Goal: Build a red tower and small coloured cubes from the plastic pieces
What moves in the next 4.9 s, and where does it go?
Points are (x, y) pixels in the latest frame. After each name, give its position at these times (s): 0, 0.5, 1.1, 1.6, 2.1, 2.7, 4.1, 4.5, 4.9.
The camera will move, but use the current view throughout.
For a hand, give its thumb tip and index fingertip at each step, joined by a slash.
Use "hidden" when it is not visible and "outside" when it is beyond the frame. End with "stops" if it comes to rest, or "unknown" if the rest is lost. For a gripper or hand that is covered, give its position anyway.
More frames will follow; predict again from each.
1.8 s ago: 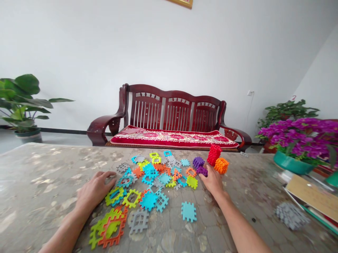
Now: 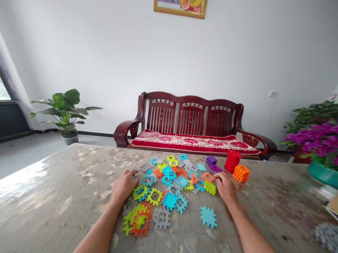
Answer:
pile of mixed coloured tiles: (169, 190) (169, 190) (174, 193) (176, 195) (177, 195) (178, 188) (175, 190) stops
blue open-frame tile: (183, 157) (183, 157) (183, 157) (183, 157) (183, 157) (183, 157) (196, 158) (213, 180) (213, 181)
left hand: (137, 176)/(137, 172) (142, 163)/(142, 158) (163, 161)/(163, 159) (157, 165)/(157, 162) (159, 235)/(168, 185) (178, 201)/(180, 180) (147, 171)/(150, 166) stops
right hand: (218, 178)/(213, 178) (183, 162)/(182, 157) (185, 165)/(182, 164) (197, 176)/(197, 171) (198, 184)/(197, 176) (198, 177)/(196, 173) (199, 164)/(196, 164) (218, 177)/(214, 179) (212, 184)/(212, 175)

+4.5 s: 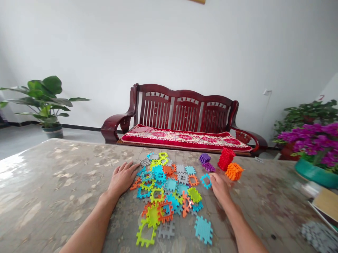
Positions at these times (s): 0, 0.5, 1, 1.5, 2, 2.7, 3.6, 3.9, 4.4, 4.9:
lime green solid tile: (194, 195) (194, 195) (194, 195) (193, 193) (182, 170) (178, 162) stops
blue cut-out tile: (197, 207) (197, 207) (197, 207) (197, 207) (197, 207) (202, 200) (194, 180) (211, 172) (208, 177) (209, 178)
right hand: (211, 176)/(207, 178) (205, 183)/(205, 174) (206, 179)/(206, 173) (194, 199)/(188, 183) (198, 178)/(198, 170) (199, 197)/(200, 191) (195, 183)/(195, 175) (212, 174)/(215, 169) (210, 180)/(213, 172) (208, 181)/(212, 174)

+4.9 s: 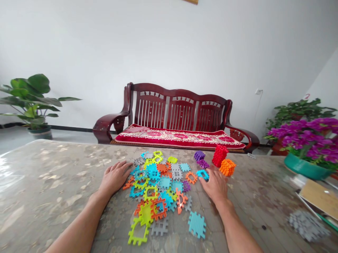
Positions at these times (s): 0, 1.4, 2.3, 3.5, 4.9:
bright blue solid tile: (166, 200) (167, 198) (192, 176) (189, 172) (207, 172)
orange square-frame tile: (159, 209) (159, 209) (182, 181) stops
right hand: (202, 177)/(206, 170) (173, 206)/(160, 195) (196, 170)/(193, 169) (191, 177)/(190, 167) (205, 172)/(212, 165)

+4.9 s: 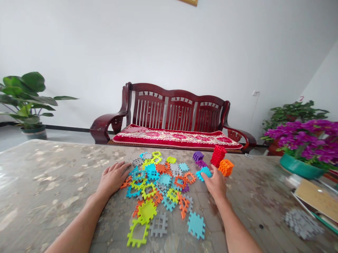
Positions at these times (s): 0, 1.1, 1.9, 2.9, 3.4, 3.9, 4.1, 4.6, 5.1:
blue lattice tile: hidden hidden (151, 175) (151, 175) (151, 175) (151, 175) (150, 172) (161, 167) (185, 174)
bright blue solid tile: (151, 169) (151, 169) (151, 169) (151, 169) (151, 169) (156, 167) (158, 167) (163, 165) (166, 177)
right hand: (203, 172)/(211, 166) (203, 176)/(208, 167) (185, 188)/(177, 184) (170, 189)/(164, 186) (172, 184)/(166, 178) (159, 181)/(148, 161) (157, 177)/(147, 163) (163, 174)/(159, 158) (185, 178)/(183, 162)

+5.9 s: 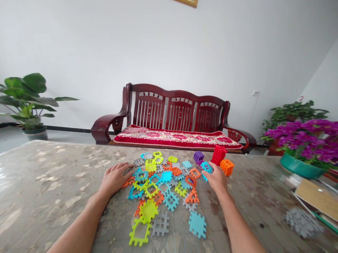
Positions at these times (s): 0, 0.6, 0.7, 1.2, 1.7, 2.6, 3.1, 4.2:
bright blue solid tile: (166, 176) (166, 176) (166, 176) (166, 176) (166, 176) (184, 169) (184, 171) (208, 172)
right hand: (203, 170)/(207, 163) (205, 175)/(211, 166) (205, 176)/(211, 167) (206, 174)/(211, 168) (181, 180)/(170, 169) (190, 166)/(185, 165) (184, 174)/(186, 167) (208, 174)/(215, 165)

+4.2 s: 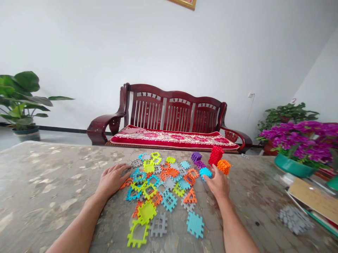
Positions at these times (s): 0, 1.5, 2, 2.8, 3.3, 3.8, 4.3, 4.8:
blue window tile: (153, 181) (154, 180) (154, 178) (178, 174) (184, 168) (206, 172) stops
right hand: (206, 175)/(213, 165) (158, 181)/(157, 184) (161, 180)/(160, 179) (178, 179)/(179, 169) (185, 174)/(186, 166) (207, 174)/(211, 167) (206, 175)/(211, 168) (205, 174)/(213, 165)

